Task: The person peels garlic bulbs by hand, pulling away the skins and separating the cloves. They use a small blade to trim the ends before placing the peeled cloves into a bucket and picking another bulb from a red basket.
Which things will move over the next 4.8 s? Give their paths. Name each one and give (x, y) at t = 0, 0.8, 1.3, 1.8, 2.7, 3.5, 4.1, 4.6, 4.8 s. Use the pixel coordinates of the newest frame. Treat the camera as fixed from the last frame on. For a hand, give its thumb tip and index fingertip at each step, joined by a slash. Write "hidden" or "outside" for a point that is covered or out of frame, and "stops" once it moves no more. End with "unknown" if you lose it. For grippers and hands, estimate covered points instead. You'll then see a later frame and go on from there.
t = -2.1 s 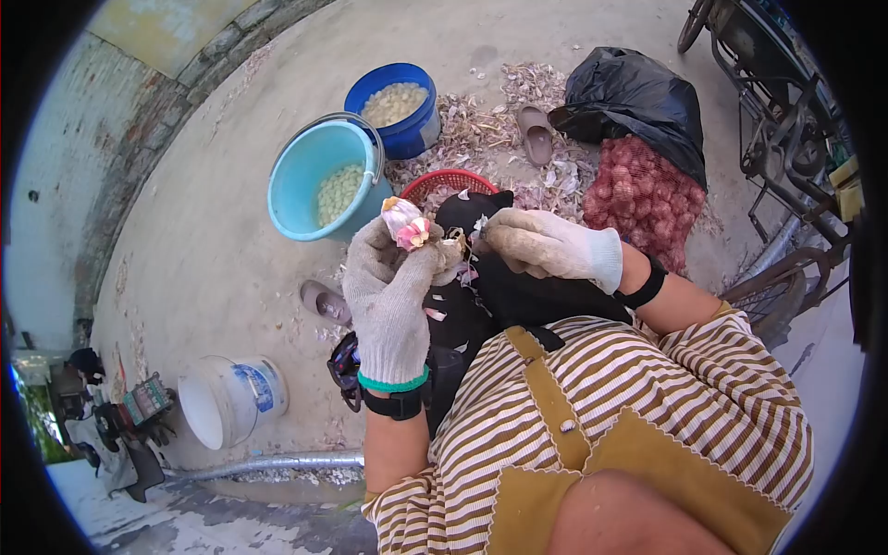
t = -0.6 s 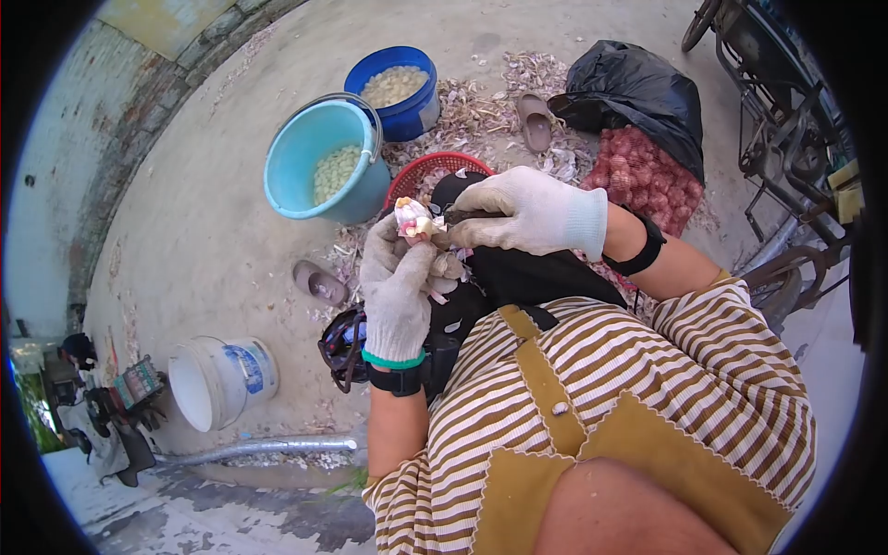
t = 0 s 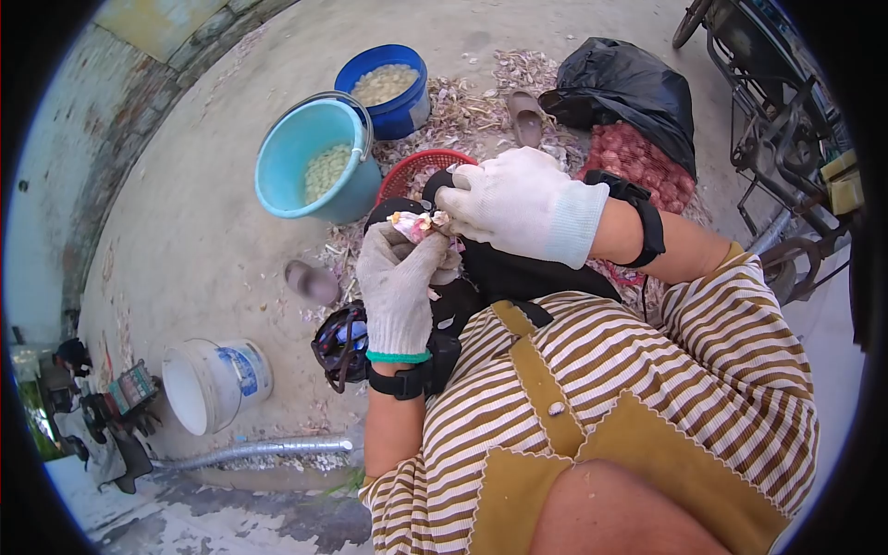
small metal blade: (457, 221) (464, 237) (446, 229) (451, 212) (451, 196) (449, 179) (430, 176) (416, 175) hidden
pink-skinned garlic piece: (412, 225) (388, 218) (418, 235) (416, 219) (422, 225) (416, 220) (372, 227) (362, 215) (374, 213)
left hand: (438, 235)/(423, 229) (394, 234)/(391, 210) (432, 247)/(427, 230) (421, 232)/(425, 217) (426, 230)/(426, 219) (410, 223)/(416, 221) (361, 236)/(372, 239) (349, 221)/(365, 219) (374, 223)/(381, 204)
right hand: (459, 226)/(465, 204) (485, 249)/(485, 226) (460, 248)/(418, 221) (445, 239)/(435, 209) (427, 221)/(447, 222) (420, 204)/(424, 223) (413, 137)/(421, 150) (390, 200)/(399, 204) (400, 188)/(411, 203)

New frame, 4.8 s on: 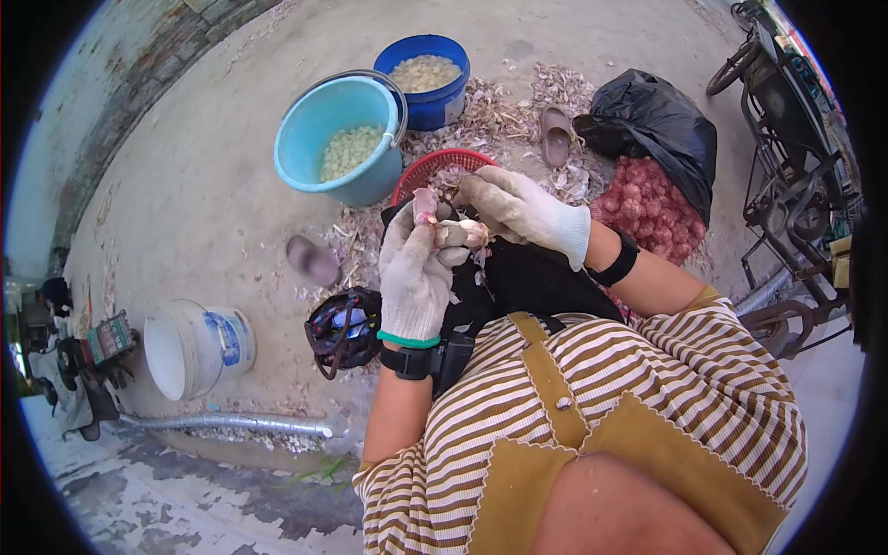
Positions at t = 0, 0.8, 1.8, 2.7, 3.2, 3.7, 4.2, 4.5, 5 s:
small metal blade: hidden hidden (481, 240) hidden hidden hidden (484, 230) (469, 247) (479, 276)
pink-skinned garlic piece: (425, 207) (454, 216) (444, 221) (479, 242) (485, 250) (469, 252) (454, 250) (456, 257) (455, 265)
left hand: (424, 217)/(432, 199) (447, 226)/(461, 218) (430, 218)/(450, 212) (484, 263)/(484, 219) (480, 249)/(493, 228) (454, 241)/(458, 224) (433, 243)/(444, 235) (439, 242)/(449, 244) (426, 239)/(442, 243)
right hand: (461, 187)/(463, 204) (484, 236)/(487, 208) (500, 250)/(505, 230) (497, 237)/(496, 252) (502, 180)/(491, 215) (483, 232)/(477, 232) (481, 243)/(478, 234) (481, 264)/(478, 242) (492, 290)/(492, 268)

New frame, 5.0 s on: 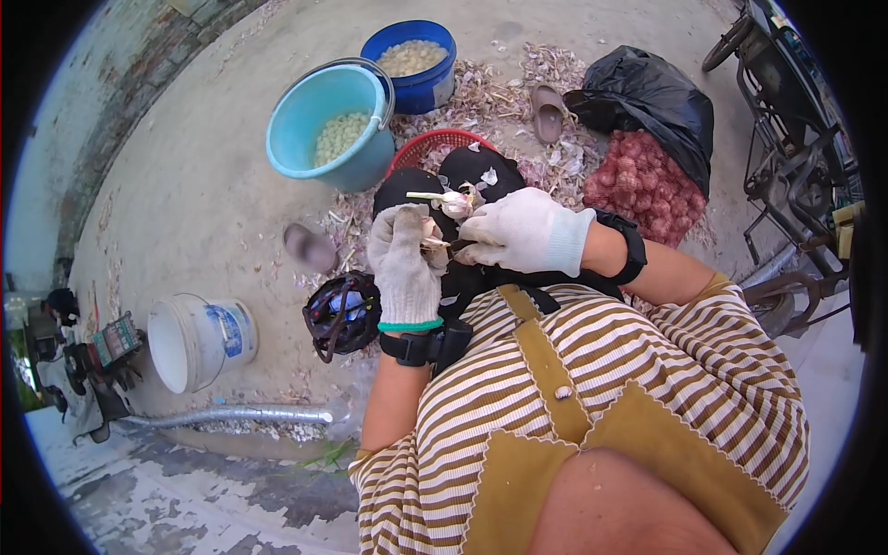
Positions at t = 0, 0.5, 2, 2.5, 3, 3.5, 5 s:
small metal blade: (458, 244) hidden hidden (443, 206) (454, 196) (470, 170) (513, 153)
pink-skinned garlic piece: (430, 233) (443, 245) (430, 229) (440, 243) (431, 209) (435, 216) (344, 150)
left hand: (398, 208)/(417, 212) (426, 214)/(433, 218) (408, 218)/(412, 210) (422, 227)/(434, 223) (406, 203)/(414, 192) (398, 199)/(416, 201) (357, 146)/(339, 134)
right hand: (471, 258)/(472, 236) (474, 239)/(478, 216) (460, 240)/(466, 216) (456, 216)/(470, 205) (424, 224)/(438, 216) (447, 192)/(434, 202) (494, 151)/(482, 180)

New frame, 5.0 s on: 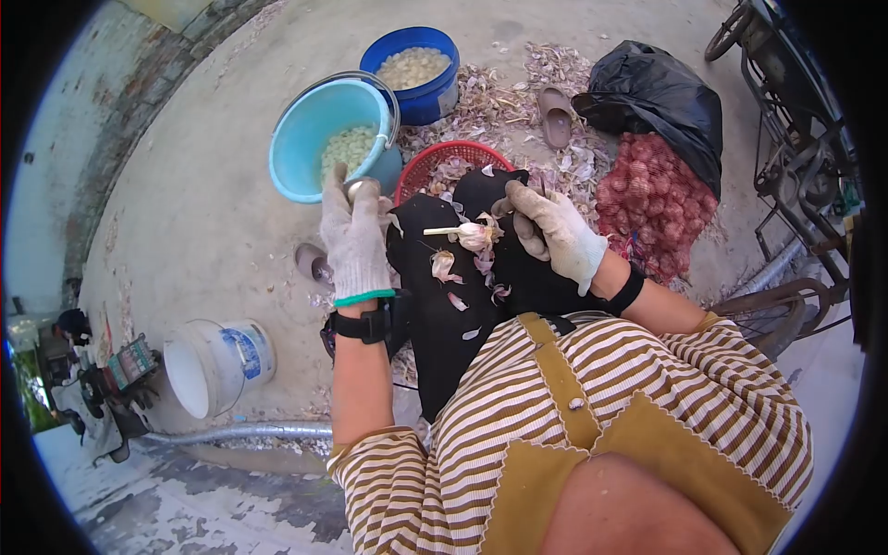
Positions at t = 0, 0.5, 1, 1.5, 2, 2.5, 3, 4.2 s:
small metal blade: (534, 186) (558, 189) hidden hidden hidden hidden (508, 271) hidden
garlic bulb with long stem: (476, 236) (476, 236) (504, 275) (494, 234) (496, 244) (485, 261) (483, 270) (503, 291)
left hand: (370, 186)/(348, 169) (452, 255)/(448, 227) (479, 263)/(484, 247) (501, 273)/(481, 236) (505, 274)/(479, 241) (487, 270)/(483, 240) (470, 269)/(477, 251) (403, 270)/(428, 245)
right hand: (515, 186)/(503, 215) (533, 190)/(526, 212) (514, 219)/(495, 264) (509, 224)/(492, 216) (508, 229)/(492, 246) (496, 265)/(485, 248) (488, 299)/(487, 255) (505, 311)/(499, 266)

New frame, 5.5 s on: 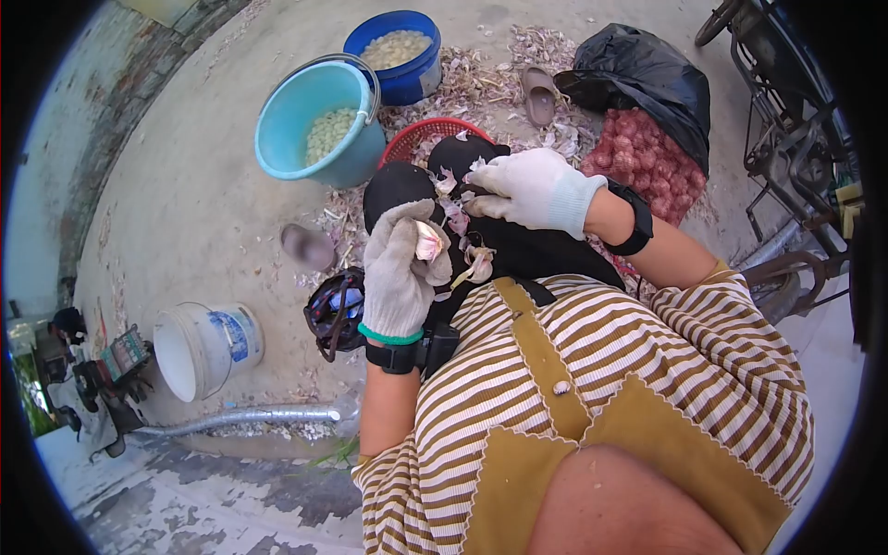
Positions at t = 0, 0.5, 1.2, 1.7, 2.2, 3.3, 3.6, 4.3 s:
small metal blade: hidden hidden (445, 210) (444, 233) hidden (462, 166) (460, 164) (456, 161)
garlic clove: (427, 241) (439, 241) (430, 231) (431, 229) (431, 241) (445, 213) (435, 201) (439, 219)
left hand: (400, 216)/(426, 207) (423, 220)/(435, 215) (412, 218)/(428, 208) (413, 210)/(417, 199) (414, 229)/(433, 220) (382, 213)/(403, 194) (444, 226)/(417, 193) (397, 198)/(410, 191)
right hand: (480, 207)/(485, 185) (482, 243)/(482, 222) (461, 216)/(467, 201) (468, 232)/(473, 212) (457, 171)/(472, 160) (433, 199)/(448, 217) (436, 175)/(443, 205) (428, 184)/(440, 211)

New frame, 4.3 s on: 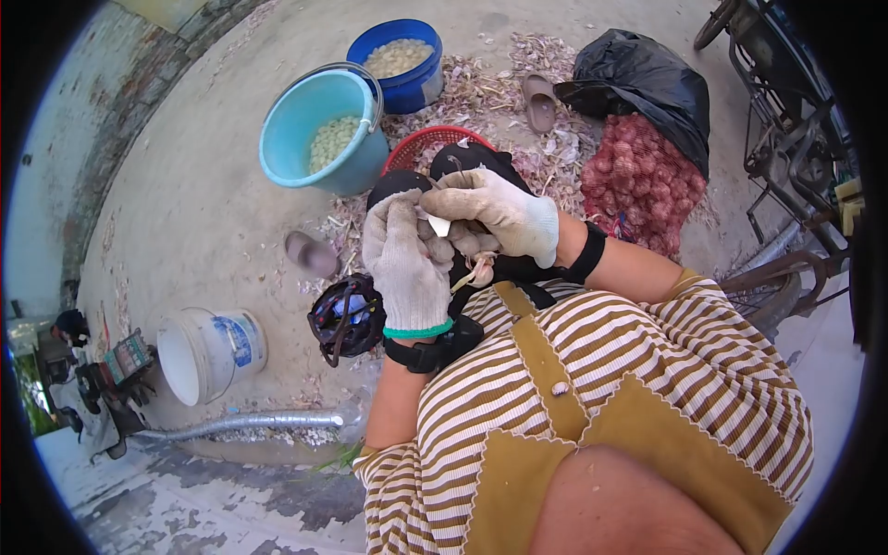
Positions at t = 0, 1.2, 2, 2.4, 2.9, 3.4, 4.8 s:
small metal blade: (455, 168) hidden hidden hidden hidden hidden (466, 140)
garlic clove: (438, 225) (447, 172) (314, 133) hidden hidden hidden hidden
left hand: (398, 204)/(411, 197) (431, 227)/(422, 212) (300, 138)/(305, 139) (473, 114)/(468, 90) (509, 128)/(511, 119) (507, 161)/(514, 152) (434, 127)/(449, 126)
right hand: (428, 191)/(440, 216) (445, 154)/(446, 180) (478, 135)/(469, 165) (513, 123)/(502, 156) (517, 145)/(510, 161) (505, 156)/(503, 160) (480, 154)/(477, 136)

